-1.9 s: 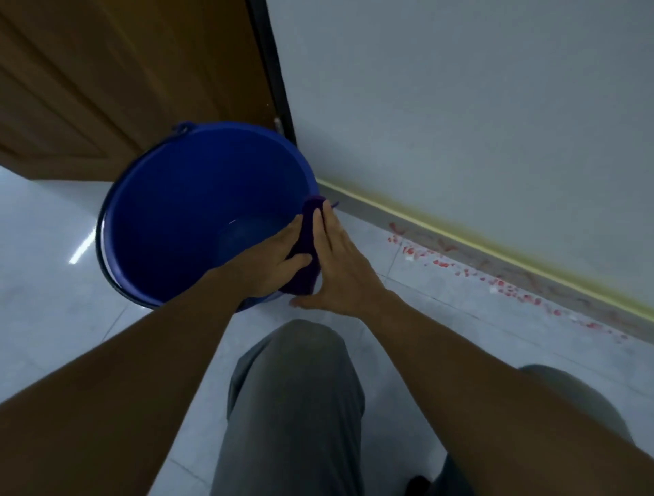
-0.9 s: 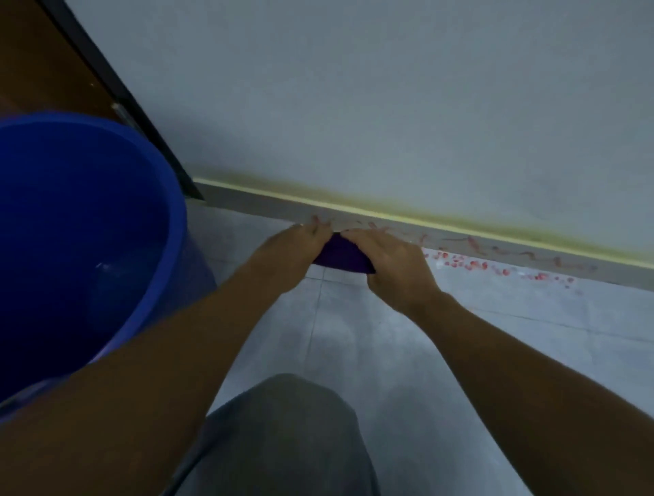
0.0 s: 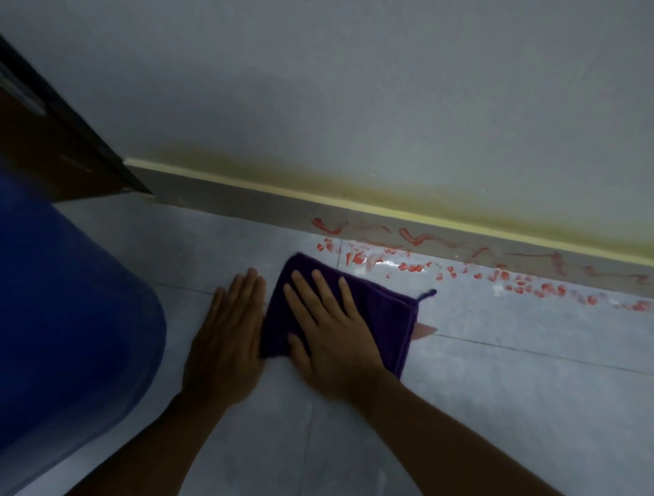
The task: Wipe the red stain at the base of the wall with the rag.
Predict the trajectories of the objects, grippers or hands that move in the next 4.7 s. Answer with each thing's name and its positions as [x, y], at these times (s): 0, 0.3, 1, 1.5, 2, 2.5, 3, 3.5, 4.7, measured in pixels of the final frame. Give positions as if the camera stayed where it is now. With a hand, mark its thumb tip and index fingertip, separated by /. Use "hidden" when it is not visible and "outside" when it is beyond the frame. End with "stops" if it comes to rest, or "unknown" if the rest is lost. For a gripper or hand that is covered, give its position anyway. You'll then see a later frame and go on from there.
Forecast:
purple rag: [345, 317] [353, 294] [369, 290] [526, 339] [499, 324] [349, 301] [490, 321] [487, 319] [547, 351]
left hand: [265, 325]/[256, 286] [265, 315]/[259, 278] [284, 310]/[269, 270] [322, 315]/[310, 272] [319, 314]/[307, 271] [265, 314]/[254, 277] [268, 315]/[254, 275] [403, 309]/[387, 266] [429, 327]/[411, 285]
right hand: [289, 338]/[291, 290] [314, 285]/[315, 249] [326, 291]/[325, 252] [489, 307]/[515, 286] [466, 306]/[464, 274] [303, 301]/[309, 263] [457, 311]/[455, 276] [454, 309]/[453, 276] [510, 339]/[519, 304]

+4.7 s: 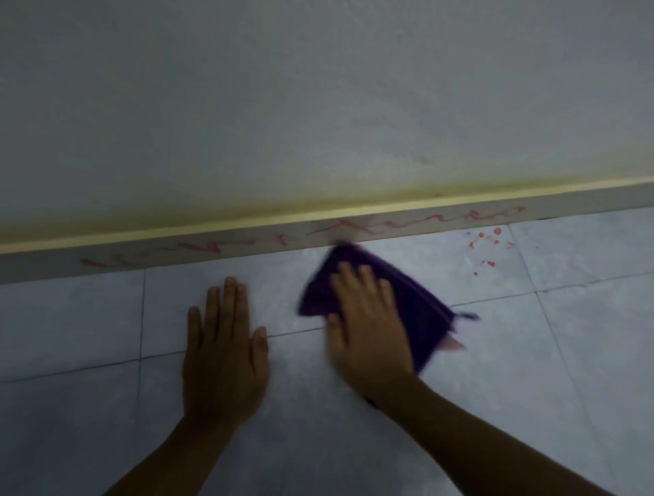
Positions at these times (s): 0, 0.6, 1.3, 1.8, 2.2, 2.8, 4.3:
purple rag: [378, 312] [502, 281] [466, 312] [460, 304] [525, 279] [419, 301] [477, 288]
left hand: [257, 329]/[236, 290] [352, 319]/[343, 275] [350, 317]/[342, 272] [351, 316]/[342, 271] [352, 316]/[343, 271] [340, 315]/[335, 270] [290, 332]/[284, 291]
right hand: [340, 313]/[345, 274] [468, 267]/[476, 240] [434, 323]/[430, 284] [434, 308]/[426, 273] [487, 247]/[508, 233] [385, 311]/[382, 274] [439, 278]/[443, 249]

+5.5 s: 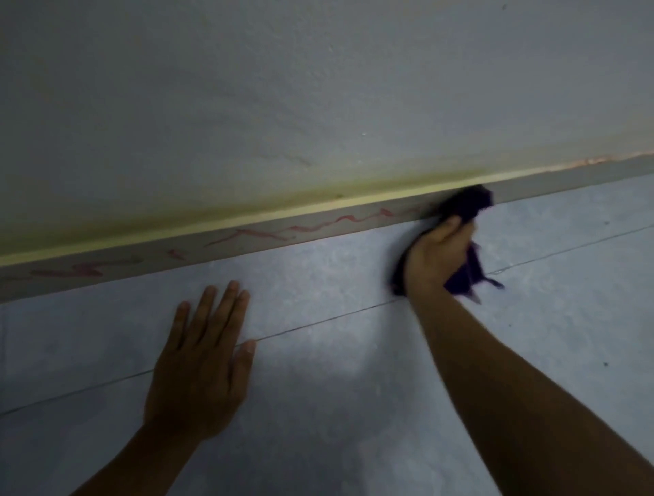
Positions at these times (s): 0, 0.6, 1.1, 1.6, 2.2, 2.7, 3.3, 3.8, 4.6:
purple rag: [450, 245] [429, 240] [354, 258] [268, 279] [195, 290] [278, 291] [351, 279] [470, 276] [419, 260]
left hand: [245, 343]/[239, 295] [244, 343]/[239, 295] [244, 341]/[239, 293] [204, 349]/[178, 296] [116, 387]/[95, 334] [116, 386]/[92, 334] [116, 389]/[97, 335] [216, 352]/[209, 301] [214, 353]/[207, 301]
right hand: [457, 221]/[461, 219] [428, 223]/[458, 204] unknown

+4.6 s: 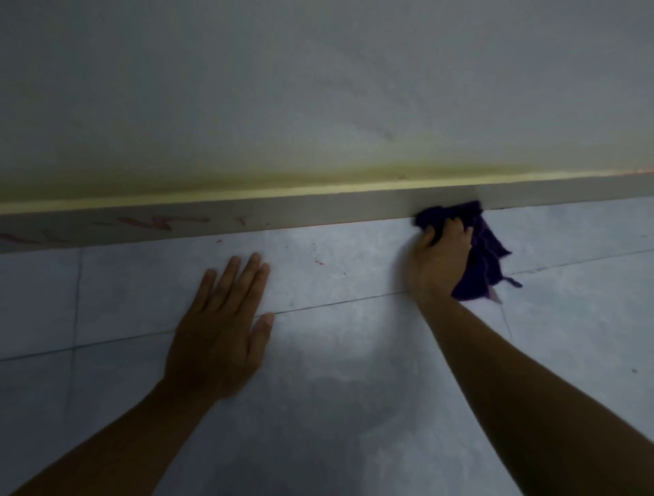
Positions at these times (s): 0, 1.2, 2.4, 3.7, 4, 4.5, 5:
purple rag: [462, 250] [341, 266] [253, 253] [77, 273] [322, 269] [80, 282] [309, 282]
left hand: [265, 315]/[260, 267] [116, 349]/[92, 302] [31, 380]/[6, 330] outside outside outside outside
right hand: [434, 233]/[436, 229] [303, 268]/[314, 245] [237, 284]/[228, 241] [24, 311]/[6, 284] [289, 292]/[288, 268] [27, 327]/outside [261, 284]/[273, 256]

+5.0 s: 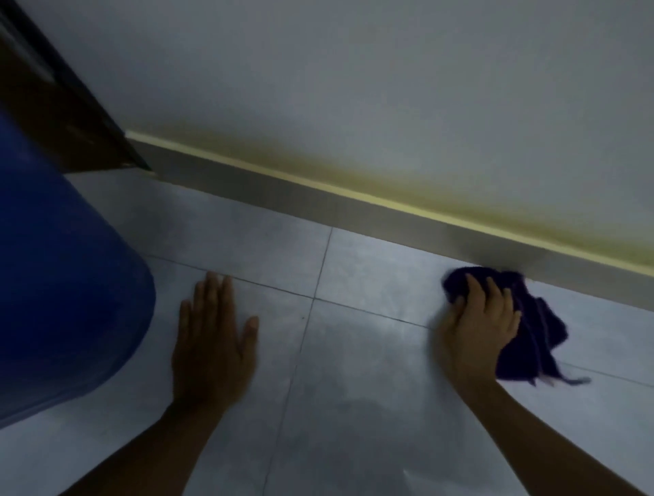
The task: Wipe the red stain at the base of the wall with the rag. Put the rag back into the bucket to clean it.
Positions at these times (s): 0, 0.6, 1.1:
purple rag: [508, 322] [291, 339] outside
left hand: [251, 318]/[223, 278] [287, 388]/[260, 305] [2, 11]/outside
right hand: [462, 307]/[469, 287] [271, 384]/[248, 369] outside

